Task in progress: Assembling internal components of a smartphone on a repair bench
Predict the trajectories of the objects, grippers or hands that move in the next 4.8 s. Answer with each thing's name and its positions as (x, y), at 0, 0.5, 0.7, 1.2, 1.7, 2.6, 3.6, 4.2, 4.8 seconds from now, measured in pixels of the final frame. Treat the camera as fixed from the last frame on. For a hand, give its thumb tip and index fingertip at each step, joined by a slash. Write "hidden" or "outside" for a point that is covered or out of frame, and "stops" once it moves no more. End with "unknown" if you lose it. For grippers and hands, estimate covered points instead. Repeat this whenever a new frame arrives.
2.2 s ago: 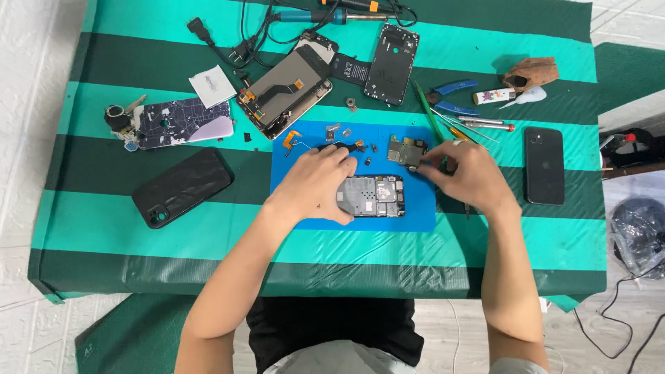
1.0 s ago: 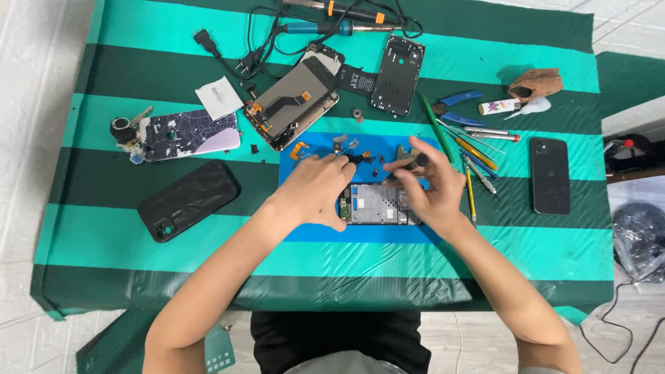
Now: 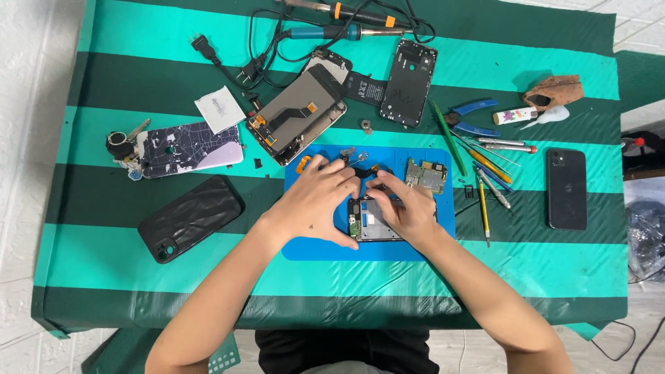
green phone motherboard: (426, 176) (426, 176) (426, 176) (426, 176) (426, 176) (426, 176) (427, 178) (431, 183) (466, 205)
black precision screwdriver: (382, 190) (382, 201) (378, 202) (381, 204) (380, 203) (378, 203) (371, 190) stops
left hand: (358, 249)/(351, 199) (361, 248)/(349, 198) (360, 250)/(346, 199) (362, 249)/(344, 196) (361, 254)/(359, 181) (362, 253)/(364, 180) (362, 199)/(366, 198) stops
right hand: (371, 188)/(378, 169) (361, 202)/(357, 199) (361, 201)/(356, 199) (364, 198)/(357, 191) (363, 200)/(359, 186) (363, 200)/(362, 184) (431, 175)/(422, 164) (430, 180)/(421, 154) (471, 189)/(455, 160)

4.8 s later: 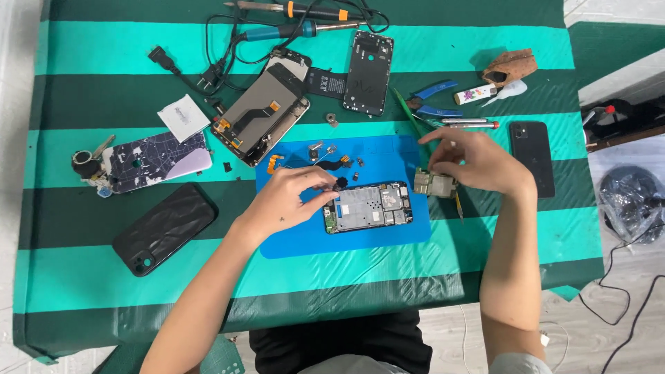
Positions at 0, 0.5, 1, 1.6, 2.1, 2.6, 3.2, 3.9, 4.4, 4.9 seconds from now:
green phone motherboard: (433, 184) (429, 202) stops
black precision screwdriver: (341, 184) (340, 185) (334, 191) (344, 186) (341, 187) (343, 187) (347, 175) (423, 118) (400, 127) (392, 142)
left hand: (334, 191)/(336, 189) (333, 191)/(336, 190) (332, 190)/(336, 189) (322, 200)/(335, 176) (320, 200)/(335, 175) (323, 201)/(335, 173) stops
right hand: (437, 169)/(420, 142) (424, 175)/(417, 146) (328, 192)/(322, 173) (337, 186)/(338, 166) (332, 191)/(329, 166) (337, 191)/(325, 165) (349, 183)/(348, 151) (416, 128)/(441, 83) (392, 139)/(396, 101) (393, 147)/(378, 118)

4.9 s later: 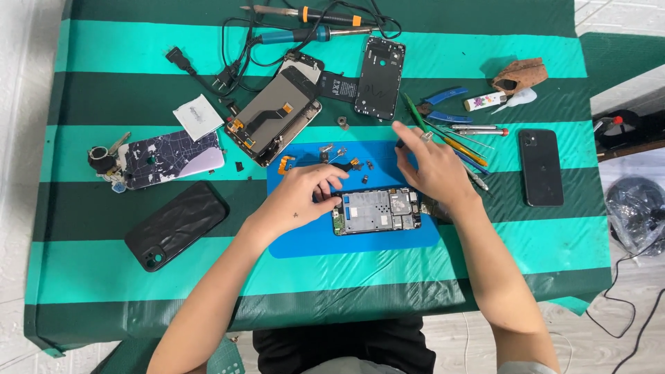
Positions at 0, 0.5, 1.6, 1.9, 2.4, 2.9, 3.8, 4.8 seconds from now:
black precision screwdriver: (403, 146) (420, 129) (354, 198) (353, 201) (353, 202) (354, 203) (346, 212) (348, 219)
left hand: (337, 201)/(345, 177) (338, 201)/(345, 178) (332, 226)/(347, 183) stops
right hand: (404, 152)/(390, 122) (413, 140)/(429, 96) (350, 206)/(347, 178) (349, 206)/(343, 183) (348, 207)/(340, 185) (347, 208)/(341, 186) (337, 212)/(324, 209) (327, 224)/(316, 206)

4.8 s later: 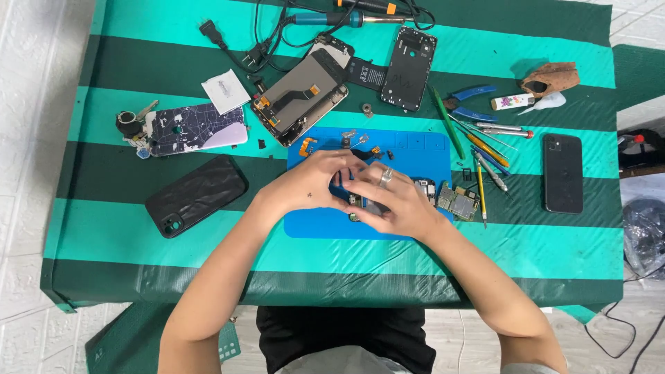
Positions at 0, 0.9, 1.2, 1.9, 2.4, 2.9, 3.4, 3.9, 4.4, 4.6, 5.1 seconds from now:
right hand: (347, 206)/(340, 185) (341, 182)/(354, 188) (349, 185)/(339, 179) (351, 189)/(339, 182) (342, 200)/(331, 180) (363, 202)/(331, 187) (354, 191)/(338, 181) (344, 201)/(335, 182) (351, 192)/(334, 176) (353, 189)/(338, 176) (368, 186)/(347, 165)

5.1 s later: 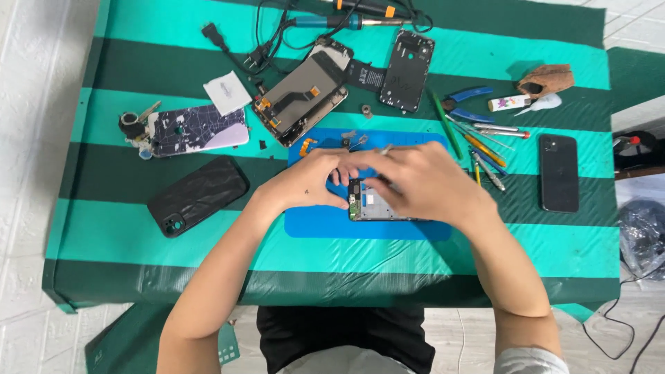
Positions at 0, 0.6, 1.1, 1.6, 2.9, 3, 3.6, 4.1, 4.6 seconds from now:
black precision screwdriver: hidden hidden hidden hidden (394, 184) (379, 189) (382, 189) (377, 190) (376, 201)
left hand: (346, 209)/(356, 176) (350, 201)/(365, 174) (353, 195)/(364, 174) (353, 192)/(363, 174) (355, 216)/(365, 181) stops
right hand: (368, 184)/(347, 163) (450, 147)/(445, 143) (448, 167)/(430, 154) (440, 170)/(417, 148) (377, 185)/(377, 161) (371, 186)/(365, 172) (369, 190)/(372, 175) (359, 193)/(361, 178) (357, 197)/(349, 189)

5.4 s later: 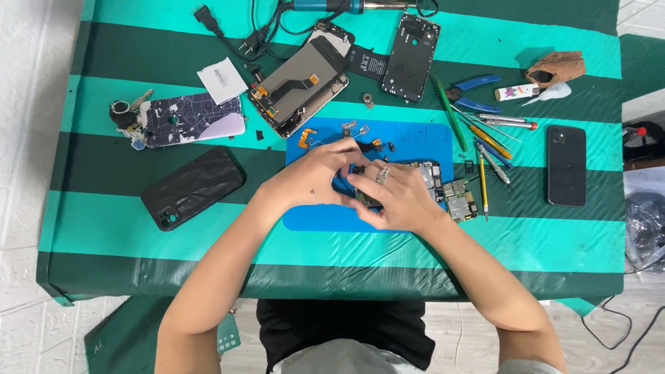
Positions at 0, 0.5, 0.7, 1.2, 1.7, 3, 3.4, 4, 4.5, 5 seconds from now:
left hand: (362, 208)/(360, 176) (354, 207)/(363, 176) (357, 207)/(364, 173) (355, 207)/(356, 180) (355, 208)/(342, 181) (358, 206)/(359, 176) (359, 208)/(357, 176) (355, 208)/(359, 179) (357, 206)/(362, 176) (361, 208)/(363, 173)
right hand: (354, 198)/(344, 179) (360, 192)/(352, 173) (355, 191)/(347, 175) (352, 181)/(361, 182) (355, 193)/(349, 183) (357, 195)/(333, 180) (350, 193)/(334, 178) (360, 193)/(344, 194) (357, 198)/(343, 190) (351, 198)/(339, 178)

